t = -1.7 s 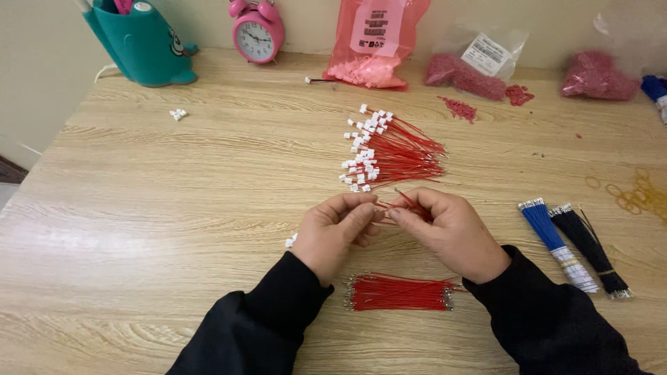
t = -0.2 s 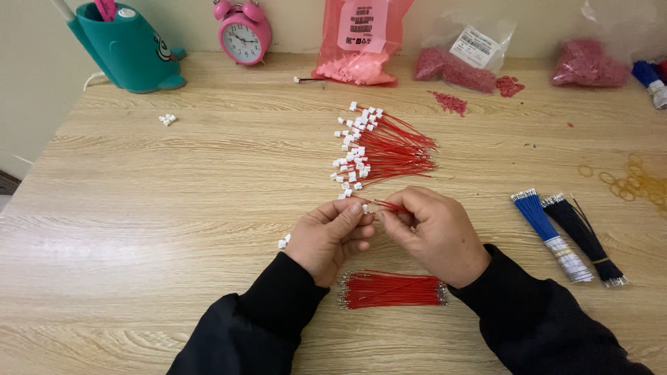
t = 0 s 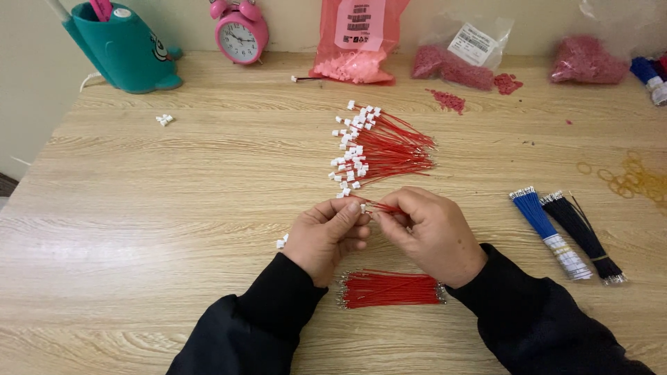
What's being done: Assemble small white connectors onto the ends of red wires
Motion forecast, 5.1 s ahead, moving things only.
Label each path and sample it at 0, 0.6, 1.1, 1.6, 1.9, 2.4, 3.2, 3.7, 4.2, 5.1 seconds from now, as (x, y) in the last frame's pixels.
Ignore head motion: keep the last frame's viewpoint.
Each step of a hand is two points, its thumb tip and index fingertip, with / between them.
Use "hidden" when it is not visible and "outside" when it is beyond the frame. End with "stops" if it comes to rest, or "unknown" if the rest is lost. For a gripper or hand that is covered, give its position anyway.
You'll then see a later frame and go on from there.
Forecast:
small white connector: hidden hidden hidden hidden hidden hidden (365, 219) (367, 221) (370, 219) (358, 187)
single red wire: hidden hidden hidden hidden (381, 224) (387, 221) (396, 225) (398, 225) (400, 226) hidden
left hand: (357, 203)/(363, 205) (359, 199)/(362, 204) (297, 226)/(301, 204) (316, 248)/(314, 240) (356, 232)/(356, 221) (376, 224)/(373, 219) (361, 222)/(367, 209) (362, 220)/(369, 213) (366, 219)/(372, 212) (300, 256)/(290, 233)
right hand: (379, 215)/(380, 213) (374, 208)/(372, 207) (424, 175)/(416, 172) (386, 222)/(380, 225) (383, 229)/(378, 233) (383, 220)/(378, 219) (388, 226)/(383, 221) (387, 227)/(388, 223) (381, 228)/(382, 227) (384, 207)/(379, 206)

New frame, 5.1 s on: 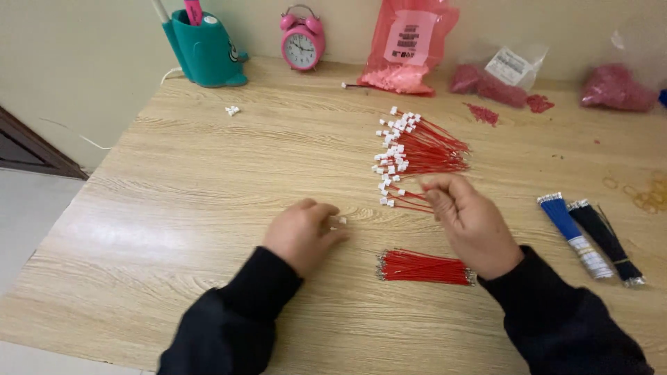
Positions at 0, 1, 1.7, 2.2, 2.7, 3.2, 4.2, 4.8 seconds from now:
small white connector: hidden hidden (400, 201) (401, 202) (404, 204) (406, 205) (415, 178) (415, 178)
small white connector: (343, 220) (343, 220) (343, 220) (343, 220) (343, 220) (343, 220) (343, 220) (367, 210)
single red wire: hidden hidden (431, 203) (433, 206) (434, 209) (436, 209) (452, 181) (452, 181)
left hand: (345, 233)/(335, 214) (417, 202)/(415, 197) (401, 196)/(405, 190) (399, 194)/(405, 190) (402, 197)/(408, 195) (405, 198)/(408, 195) (334, 204)/(336, 187) (357, 215)/(353, 211)
right hand: (430, 188)/(424, 190) (428, 200)/(423, 201) (430, 198)/(423, 196) (426, 205)/(423, 202) (429, 208)/(427, 205) (430, 208)/(429, 208) (448, 169)/(441, 166) (435, 205)/(426, 207)

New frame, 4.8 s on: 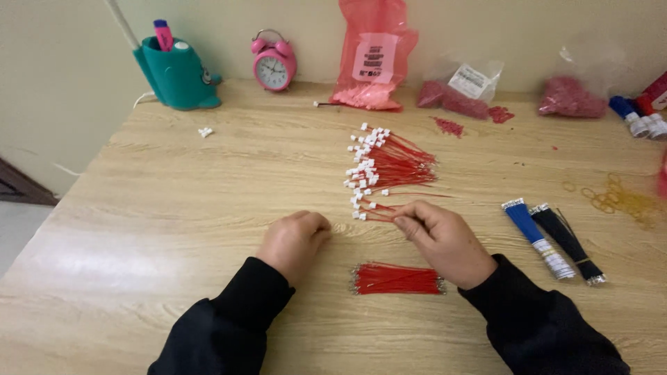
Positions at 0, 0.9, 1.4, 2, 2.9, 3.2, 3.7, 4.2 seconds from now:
small white connector: (340, 227) (376, 208) (378, 209) (378, 210) (384, 211) (376, 208) stops
single red wire: (396, 217) (398, 208) (396, 208) (395, 211) (399, 213) (401, 214) (408, 224) (408, 224)
left hand: (329, 231)/(327, 227) (370, 200)/(378, 203) (372, 199)/(377, 208) (373, 200)/(374, 210) (379, 204)/(379, 214) (374, 203)/(369, 186) (341, 252)/(345, 234) (361, 282)/(361, 257)
right hand: (400, 218)/(393, 220) (397, 212)/(396, 211) (396, 211)/(396, 213) (394, 210)/(394, 213) (393, 213)/(393, 215) (393, 248)/(396, 227) (381, 289)/(395, 277) (383, 276)/(394, 273)

